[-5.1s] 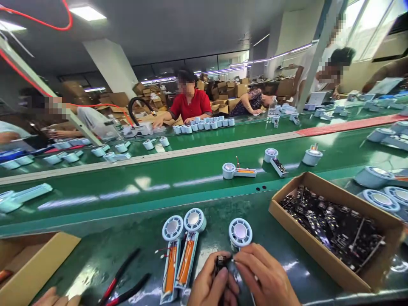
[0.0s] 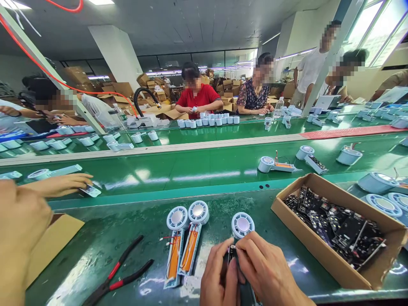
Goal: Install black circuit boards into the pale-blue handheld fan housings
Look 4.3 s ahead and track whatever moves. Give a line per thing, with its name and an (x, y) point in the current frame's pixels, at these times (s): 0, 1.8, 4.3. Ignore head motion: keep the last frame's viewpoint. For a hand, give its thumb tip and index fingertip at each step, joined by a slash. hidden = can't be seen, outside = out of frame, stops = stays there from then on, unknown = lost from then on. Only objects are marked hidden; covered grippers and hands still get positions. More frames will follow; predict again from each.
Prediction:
pale-blue handheld fan housing: (245, 251) (245, 251) (248, 243)
black circuit board: (231, 259) (228, 255) (278, 259)
right hand: (242, 251)/(237, 259) (252, 264)/(242, 270) (272, 262)/(286, 259)

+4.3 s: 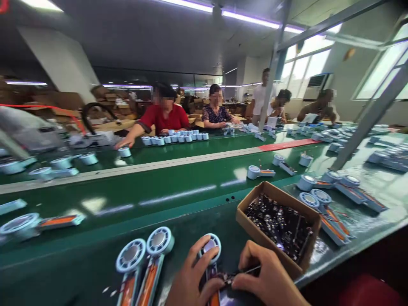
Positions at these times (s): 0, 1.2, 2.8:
pale-blue handheld fan housing: (211, 268) (206, 288) (214, 276)
black circuit board: (237, 275) hidden (226, 291)
left hand: (216, 281)/(215, 255) (204, 275)/(210, 246) (209, 271)/(204, 247)
right hand: (233, 281)/(243, 272) (228, 288)/(222, 280) (241, 305)/(233, 296)

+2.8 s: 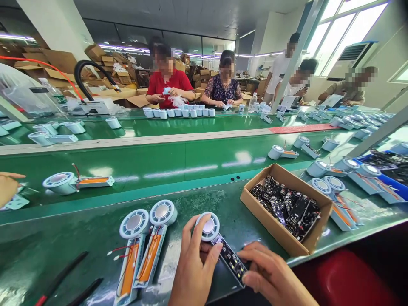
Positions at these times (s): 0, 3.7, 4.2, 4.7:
pale-blue handheld fan housing: (221, 247) (193, 155) (201, 156) (204, 156)
black circuit board: (231, 259) (216, 171) (214, 166) (210, 165)
pale-blue handheld fan housing: (76, 183) (76, 183) (76, 183) (119, 176)
right hand: (246, 274)/(237, 264) (216, 162)/(214, 172) (208, 159)/(210, 168) (205, 159)/(206, 160)

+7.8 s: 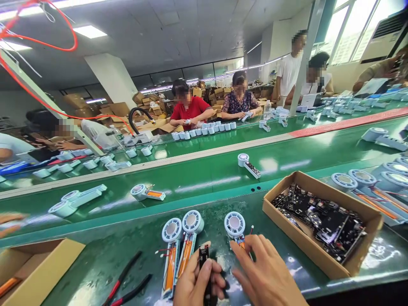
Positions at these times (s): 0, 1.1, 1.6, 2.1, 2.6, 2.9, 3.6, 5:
pale-blue handheld fan housing: (238, 241) (231, 251) stops
black circuit board: hidden (216, 269) (226, 273) (230, 273) (223, 263) (221, 267) (222, 267) (226, 270)
right hand: (245, 263)/(234, 247) (239, 257)/(234, 266) (237, 269)/(237, 281) (235, 266)/(236, 281) (244, 246)/(240, 248) (232, 258)/(227, 265) (233, 258)/(232, 270) (239, 266)/(230, 268)

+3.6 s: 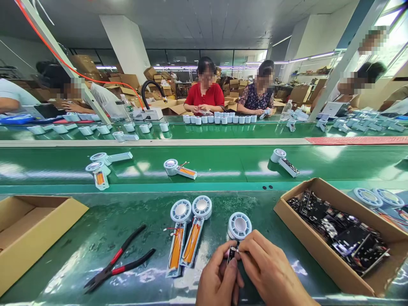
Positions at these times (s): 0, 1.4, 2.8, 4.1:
black circuit board: (231, 257) (233, 260) (235, 263) (238, 262)
right hand: (245, 250)/(242, 261) (249, 259)/(239, 259) (242, 260)/(245, 275) (244, 260)/(250, 279)

